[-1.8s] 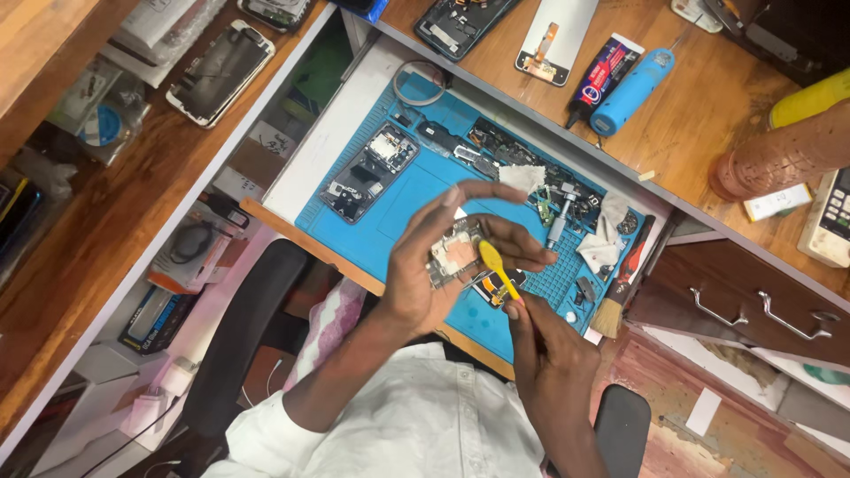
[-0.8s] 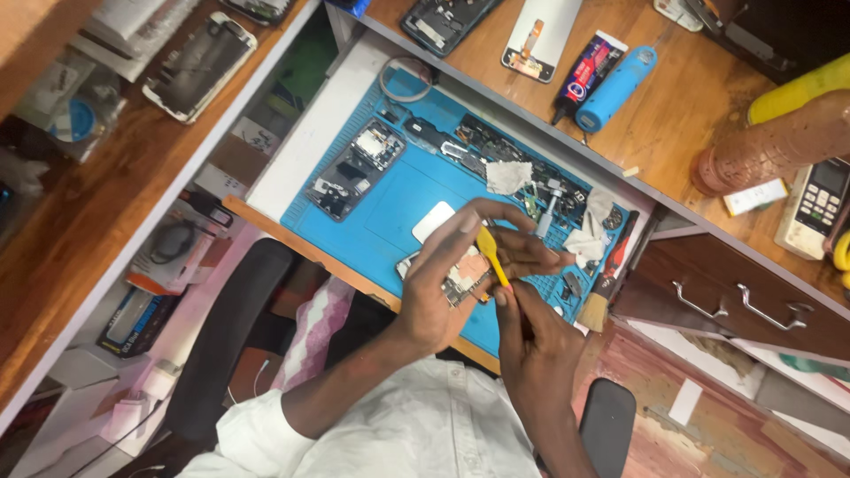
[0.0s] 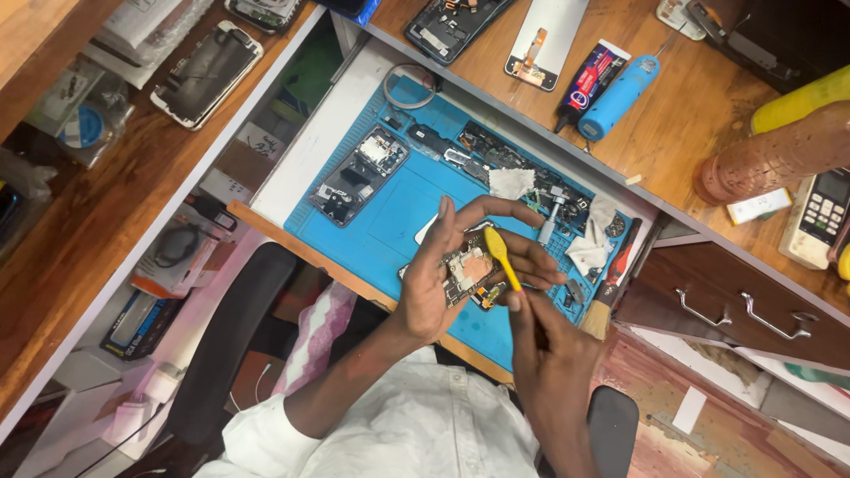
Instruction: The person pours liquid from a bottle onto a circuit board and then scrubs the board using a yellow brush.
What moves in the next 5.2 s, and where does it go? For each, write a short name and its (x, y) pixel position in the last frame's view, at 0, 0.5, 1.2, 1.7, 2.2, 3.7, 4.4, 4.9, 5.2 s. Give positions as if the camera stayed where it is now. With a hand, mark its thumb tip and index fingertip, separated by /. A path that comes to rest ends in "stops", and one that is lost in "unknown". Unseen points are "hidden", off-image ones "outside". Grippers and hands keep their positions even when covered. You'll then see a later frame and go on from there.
small phone circuit board: (469, 264) (456, 247) (452, 271) (471, 267) (447, 257) (450, 251) (447, 250) (440, 245) (443, 237)
yellow and pink toothbrush: (517, 288) (458, 310) (508, 304) (467, 325) (506, 291) (445, 309) (510, 284) (506, 294) (523, 285)
left hand: (433, 197)/(532, 221) (412, 175)/(514, 200) (451, 228)/(517, 230) (459, 232)/(520, 244) (439, 230)/(489, 233) (383, 184)/(504, 190) (415, 181)/(505, 218) (409, 175)/(495, 186) (404, 163)/(499, 171)
right hand: (506, 306)/(502, 305) (463, 319)/(464, 309) (507, 315)/(506, 312) (473, 332)/(475, 326) (498, 309)/(496, 309) (459, 319)/(458, 315) (505, 299)/(502, 296) (504, 305)/(503, 307) (521, 291)/(505, 302)

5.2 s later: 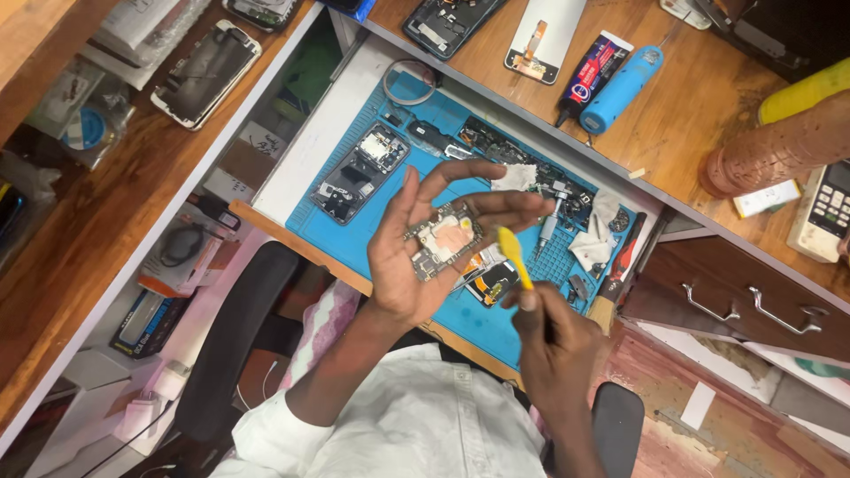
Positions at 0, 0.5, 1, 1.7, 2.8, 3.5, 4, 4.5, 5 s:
small phone circuit board: (445, 239) (434, 236) (431, 233) (497, 258) (462, 248) (510, 250) (498, 255) (503, 258) (506, 265)
yellow and pink toothbrush: (527, 285) (528, 292) (503, 311) (568, 259) (475, 263) (519, 276) (518, 282) (519, 284) (520, 290)
plastic bottle of brownish liquid: (784, 147) (784, 147) (784, 147) (784, 147) (784, 147) (794, 178) (593, 200) (609, 220) (639, 226)
left hand: (405, 165)/(500, 172) (395, 168)/(482, 174) (394, 171)/(482, 181) (444, 206)/(533, 223) (431, 193)/(496, 232) (480, 191)/(562, 232) (480, 201)/(546, 217) (485, 203)/(554, 230) (488, 210)/(555, 235)
right hand: (525, 292)/(509, 303) (526, 300)/(515, 315) (468, 322)/(477, 310) (530, 265)/(526, 263) (656, 259)/(650, 281) (761, 150)/(795, 134) (583, 190)/(583, 183) (589, 224)/(612, 183) (622, 216)/(631, 183)

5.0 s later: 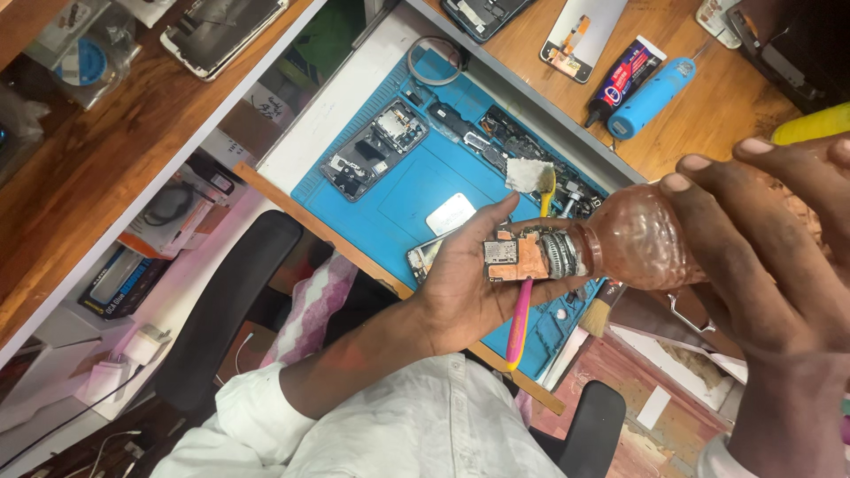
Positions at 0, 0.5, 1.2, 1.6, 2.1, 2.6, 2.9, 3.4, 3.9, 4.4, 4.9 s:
small phone circuit board: (517, 255) (523, 260) (527, 262) (524, 265) (524, 264) (534, 276) (549, 285) (539, 276) (526, 275) (517, 255) (501, 254)
yellow and pink toothbrush: (529, 281) (533, 287) (531, 290) (534, 295) (534, 296) (533, 303) (548, 312) (540, 303) (590, 258) (531, 292) (537, 279)
plastic bottle of brownish liquid: (717, 228) (759, 241) (804, 269) (783, 262) (770, 263) (727, 264) (789, 170) (830, 136) stops
left hand: (505, 196)/(571, 229) (516, 199)/(578, 236) (515, 191)/(600, 238) (519, 204)/(584, 241) (523, 202)/(589, 240) (524, 209)/(602, 252) (541, 214)/(624, 269) (530, 206)/(617, 260) (520, 214)/(583, 254) (514, 214)/(564, 228) (492, 202)/(534, 237)
right hand: (653, 218)/(671, 184) (651, 231)/(679, 188) (695, 255)/(728, 221) (648, 247)/(680, 211) (664, 237)/(666, 219) (620, 254)/(682, 212) (797, 148)/(839, 132) (778, 154)/outside (641, 229)/(624, 230) (531, 287)/(522, 300) (537, 269)/(520, 286)

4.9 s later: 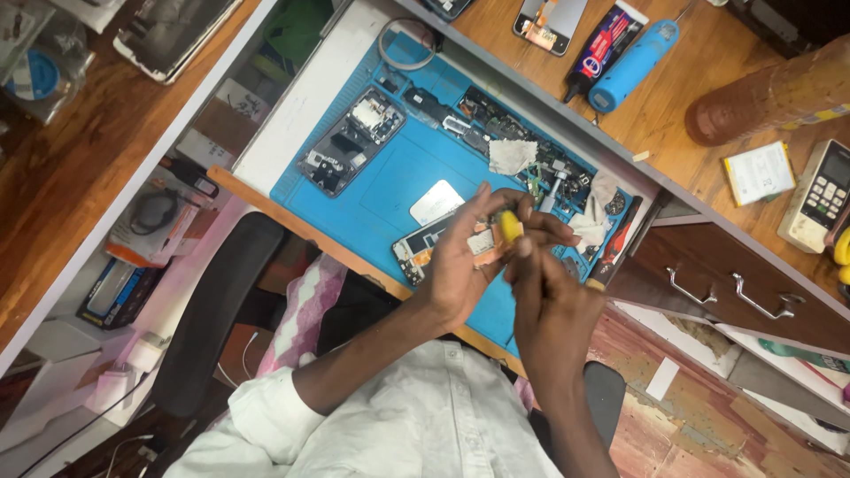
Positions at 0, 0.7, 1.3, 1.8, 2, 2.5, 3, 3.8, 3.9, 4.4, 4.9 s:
small phone circuit board: (487, 240) (489, 229) (475, 229) (500, 232) (491, 249) (481, 235) (482, 241) (471, 244) (483, 232) (488, 225) (469, 229)
yellow and pink toothbrush: (527, 263) (491, 290) (579, 266) (521, 287) (550, 258) (513, 292) (515, 281) (531, 267) (505, 284) (513, 283) (535, 267)
left hand: (474, 188)/(520, 220) (467, 172)/(519, 208) (462, 178)/(530, 191) (486, 192)/(551, 198) (494, 202)/(551, 211) (458, 183)/(535, 202) (440, 180)/(548, 216) (445, 178)/(525, 197) (448, 170)/(529, 188) (459, 164)/(541, 191) (442, 161)/(514, 186)
right hand: (526, 253)/(511, 271) (480, 280)/(482, 298) (578, 260)/(590, 224) (498, 290)/(497, 265) (531, 263)/(535, 226) (489, 284)/(478, 252) (502, 284)/(488, 247) (515, 265)/(509, 238) (497, 280)/(481, 257) (502, 276)/(481, 245) (517, 265)/(506, 234)

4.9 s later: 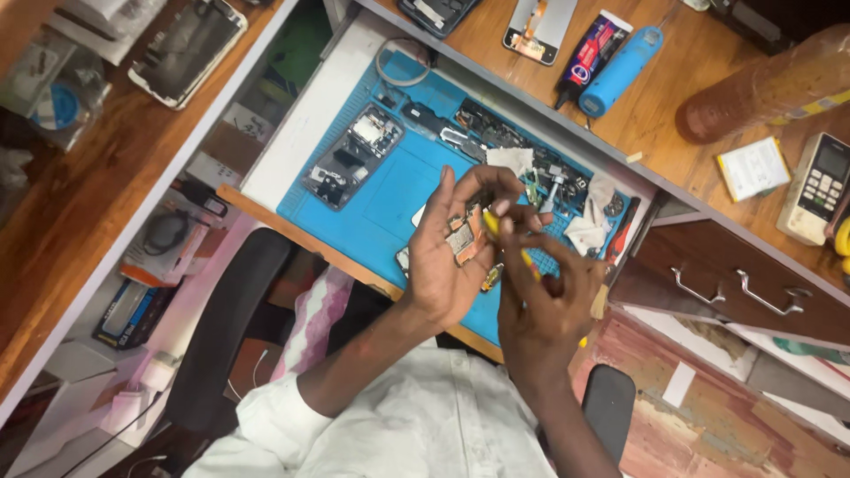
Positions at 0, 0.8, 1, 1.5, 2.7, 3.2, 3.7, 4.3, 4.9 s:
yellow and pink toothbrush: (533, 270) (519, 284) (498, 298) (503, 287) (505, 309) (528, 296) (503, 303) (546, 262) (542, 265)
left hand: (438, 172)/(507, 192) (447, 181)/(497, 202) (437, 172)/(530, 179) (421, 184)/(530, 205) (433, 178)/(532, 203) (429, 172)/(523, 199) (430, 167)/(468, 210) (439, 177)/(508, 193) (440, 184)/(536, 183)
right hand: (515, 269)/(503, 239) (509, 276)/(485, 255) (476, 297)/(455, 266) (489, 285)/(469, 257) (482, 296)/(465, 273) (500, 285)/(491, 256) (468, 298)/(465, 270) (521, 255)/(520, 221) (511, 252)/(516, 216)

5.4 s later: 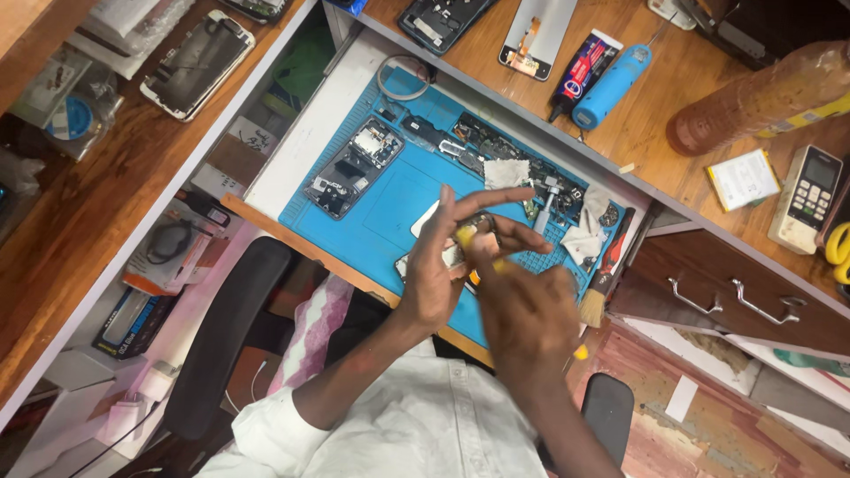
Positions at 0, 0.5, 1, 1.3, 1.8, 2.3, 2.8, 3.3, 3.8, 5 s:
small phone circuit board: (469, 244) (466, 258) (475, 253) (473, 253) (464, 253) (464, 263) (480, 265) (471, 256) (465, 254) (456, 238)
yellow and pink toothbrush: (513, 283) (535, 285) (541, 286) (544, 287) (519, 292) (533, 294) (547, 286) (547, 305) (528, 289) (483, 304)
left hand: (435, 183)/(533, 192) (452, 194)/(532, 197) (461, 195)/(529, 198) (453, 194)/(526, 195) (425, 189)/(528, 200) (427, 190)/(530, 197) (448, 199)/(549, 207) (432, 192)/(534, 193) (427, 189)/(537, 209) (399, 176)/(508, 198)
right hand: (483, 275)/(478, 246) (508, 276)/(508, 244) (518, 276)/(514, 239) (519, 280)/(518, 241) (493, 284)/(487, 260) (508, 285)/(509, 261) (527, 276)/(531, 243) (526, 294)/(526, 262) (502, 281)/(505, 252) (456, 306)/(455, 283)

